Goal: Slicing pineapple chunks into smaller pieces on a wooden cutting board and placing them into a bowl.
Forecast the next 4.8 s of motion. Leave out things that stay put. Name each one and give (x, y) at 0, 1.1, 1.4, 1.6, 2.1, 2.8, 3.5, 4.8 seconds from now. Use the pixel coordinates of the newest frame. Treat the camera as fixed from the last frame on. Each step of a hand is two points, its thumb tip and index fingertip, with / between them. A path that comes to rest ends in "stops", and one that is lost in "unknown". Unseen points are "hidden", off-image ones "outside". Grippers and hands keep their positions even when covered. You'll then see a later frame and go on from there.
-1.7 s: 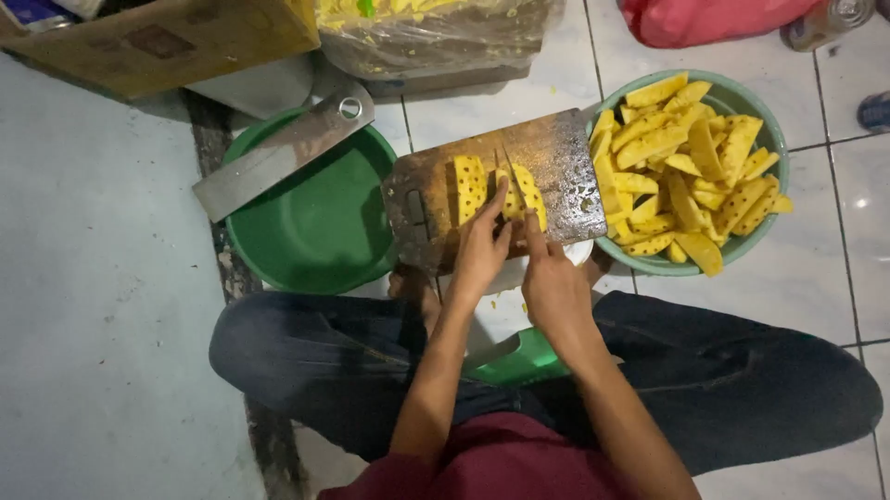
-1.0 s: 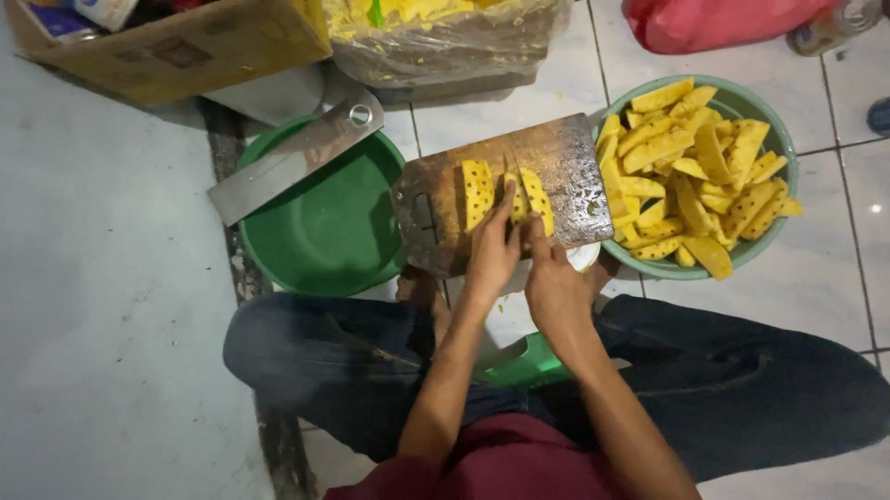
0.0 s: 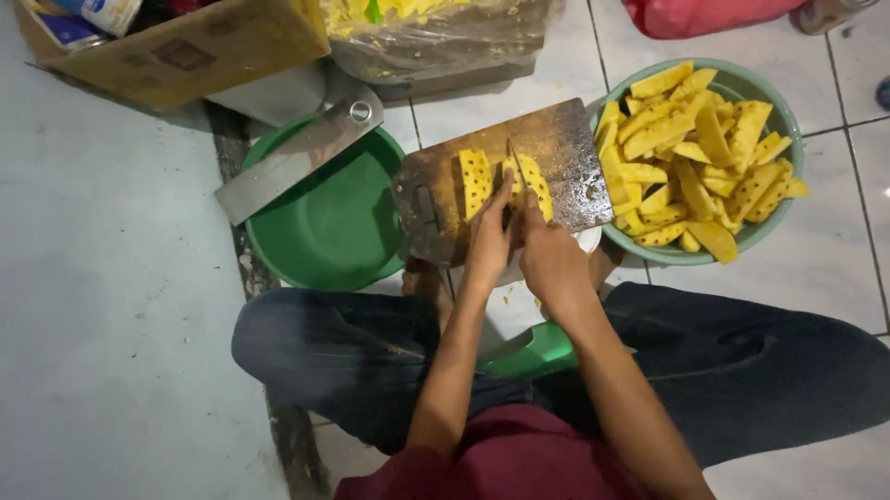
small knife with red handle: (526, 189) (552, 266) (544, 248) (542, 246) (528, 198) (548, 275) (541, 235) (561, 287)
right hand: (539, 243)/(533, 193) (562, 325)/(557, 275) (556, 307)/(549, 258) (554, 302)/(547, 254) (539, 249)/(532, 201) (560, 339)/(558, 291) (554, 296)/(546, 245) (571, 355)/(573, 299)

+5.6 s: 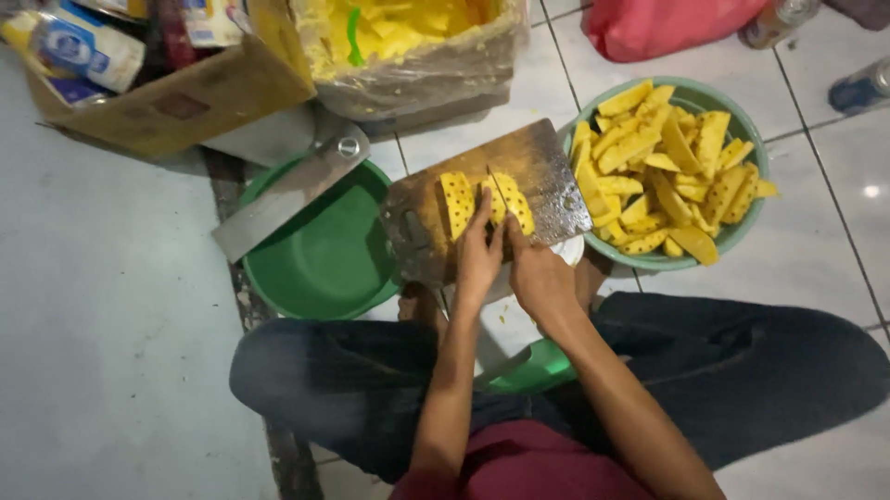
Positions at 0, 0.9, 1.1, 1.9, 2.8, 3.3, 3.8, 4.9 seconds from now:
small knife with red handle: (506, 211) (528, 228) (490, 220) (509, 238) (467, 310) (442, 351) (508, 237) (501, 259)
peeled pineapple chunk: (508, 204) (507, 211) (504, 195) (509, 196) (493, 232) (502, 208) (485, 221) (486, 224)
left hand: (502, 225)/(487, 186) (513, 236)/(496, 197) (506, 227)/(488, 190) (510, 218)/(491, 182) (489, 258)/(475, 218) (503, 231)/(483, 192) (488, 242)/(469, 204) (483, 241)/(466, 201)
right hand: (523, 262)/(513, 218) (565, 267)/(557, 255) (533, 255)/(536, 267) (456, 64)/(450, 62) (450, 225)/(409, 155) (539, 443)/(495, 389) (520, 290)/(518, 245) (522, 315)/(511, 267)

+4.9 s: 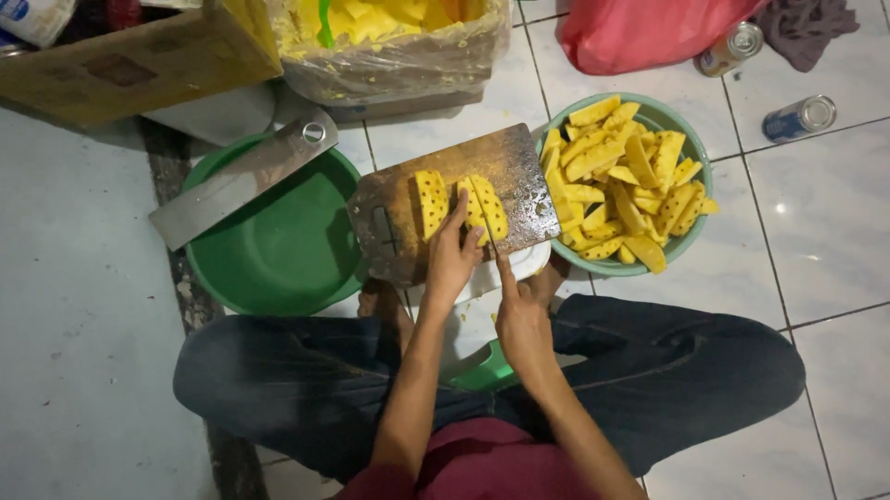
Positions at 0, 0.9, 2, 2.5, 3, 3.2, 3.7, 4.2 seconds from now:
small knife with red handle: (494, 246) (496, 229) (493, 233) (515, 293) (514, 275) (514, 261) (586, 256) (627, 249)
peeled pineapple chunk: (483, 210) (483, 206) (482, 206) (481, 206) (479, 212) (479, 212) (506, 194) (596, 170)
left hand: (478, 226)/(463, 186) (477, 225)/(461, 187) (477, 226)/(461, 188) (472, 232)/(458, 191) (431, 236)/(433, 226) (438, 244)/(440, 243) (547, 222)/(501, 188) (555, 200)/(534, 158)
right hand: (511, 301)/(503, 253) (510, 278)/(503, 236) (511, 288)/(504, 236) (536, 358)/(531, 305) (534, 331)/(525, 287) (529, 315)/(523, 272) (589, 306)/(599, 271) (611, 293)/(634, 268)

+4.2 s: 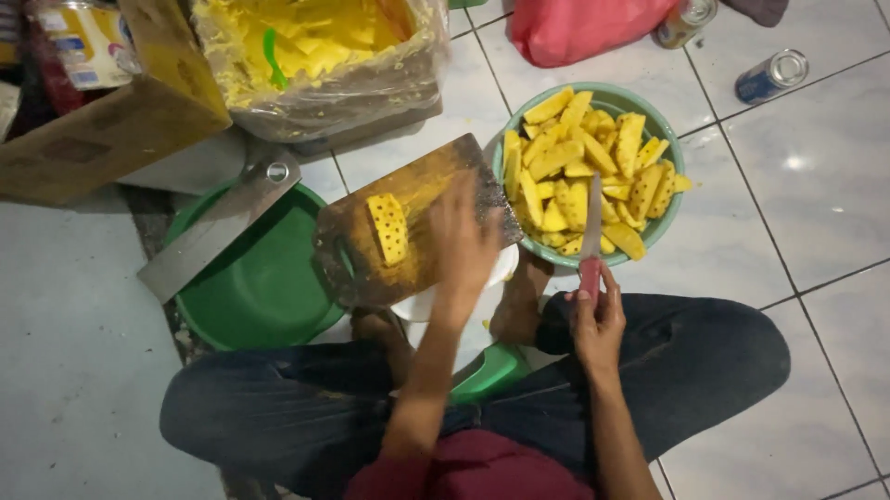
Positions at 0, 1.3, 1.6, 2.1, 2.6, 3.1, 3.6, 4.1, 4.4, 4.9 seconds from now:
small knife with red handle: (591, 246) (435, 267) (436, 267) (429, 267) (429, 259) (406, 223) (434, 274) (402, 228) (432, 273) (422, 253)
peeled pineapple chunk: (388, 228) (410, 223) stops
left hand: (503, 210)/(473, 171) (405, 227)/(372, 205) (395, 227)/(383, 206) stops
right hand: (580, 294)/(601, 265) (456, 309)/(444, 272) (457, 312)/(442, 270) (452, 312)/(434, 264) (456, 319)/(439, 266) (433, 283)/(418, 232) (461, 338)/(446, 289) (424, 282)/(416, 237) (458, 329)/(443, 277) (447, 311)/(434, 263)

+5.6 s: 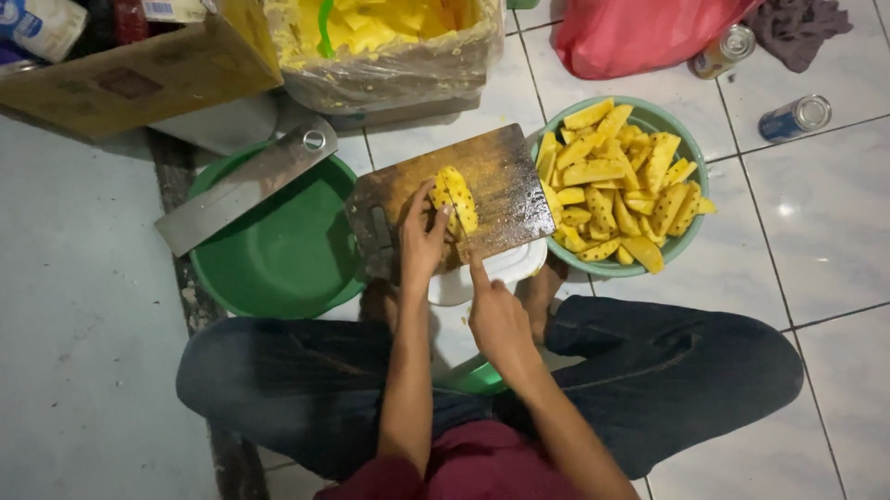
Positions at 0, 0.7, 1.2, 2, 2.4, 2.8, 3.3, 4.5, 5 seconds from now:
small knife with red handle: (469, 244) (477, 257) (482, 272) (499, 272) (489, 270) (482, 255) (475, 245) (489, 281) (468, 229)
peeled pineapple chunk: (453, 201) (458, 208) (464, 222) stops
left hand: (443, 205)/(431, 179) (453, 212)/(438, 186) (459, 235)/(445, 197) (462, 221)/(446, 195) (458, 224)/(447, 196) (460, 225)/(448, 196) (464, 232)/(446, 199) (461, 238)/(446, 202) (464, 240)/(449, 202)
right hand: (483, 302)/(476, 251) (495, 315)/(489, 265) (497, 329)/(494, 280) (504, 317)/(502, 279) (497, 317)/(495, 277) (492, 304)/(486, 262) (490, 295)/(480, 250) (504, 329)/(497, 288) (482, 279)/(473, 235)

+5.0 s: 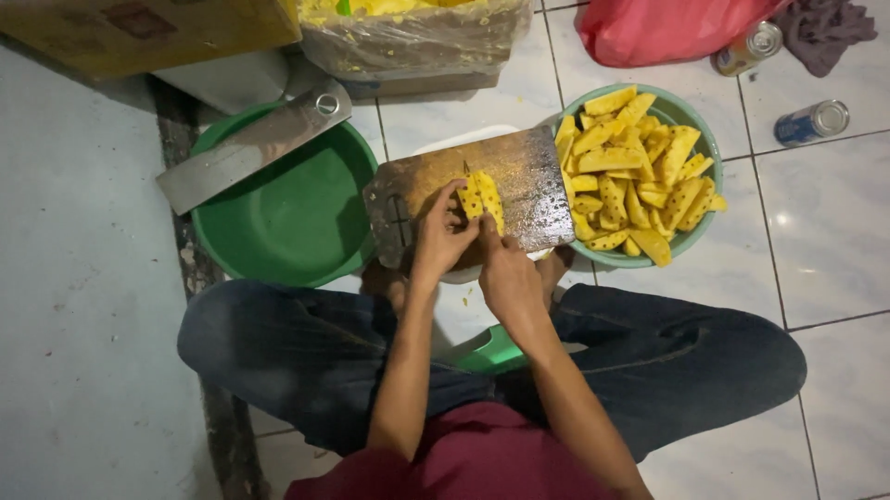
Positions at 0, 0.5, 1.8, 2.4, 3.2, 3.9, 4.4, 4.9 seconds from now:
small knife with red handle: (483, 211) (499, 267) (494, 245) (496, 242) (520, 291) (504, 231) (510, 247) (511, 245)
left hand: (478, 223)/(465, 183) (475, 219)/(460, 180) (478, 223)/(464, 185) (481, 222)/(467, 183) (480, 227)/(468, 181) (473, 219)/(470, 190) (484, 202)/(457, 192) (472, 204)/(451, 179)
right hand: (494, 263)/(487, 218) (518, 320)/(505, 274) (502, 288)/(496, 239) (511, 293)/(501, 246) (531, 352)/(530, 302) (510, 281)/(508, 237) (521, 301)/(517, 255) (520, 300)/(517, 254)

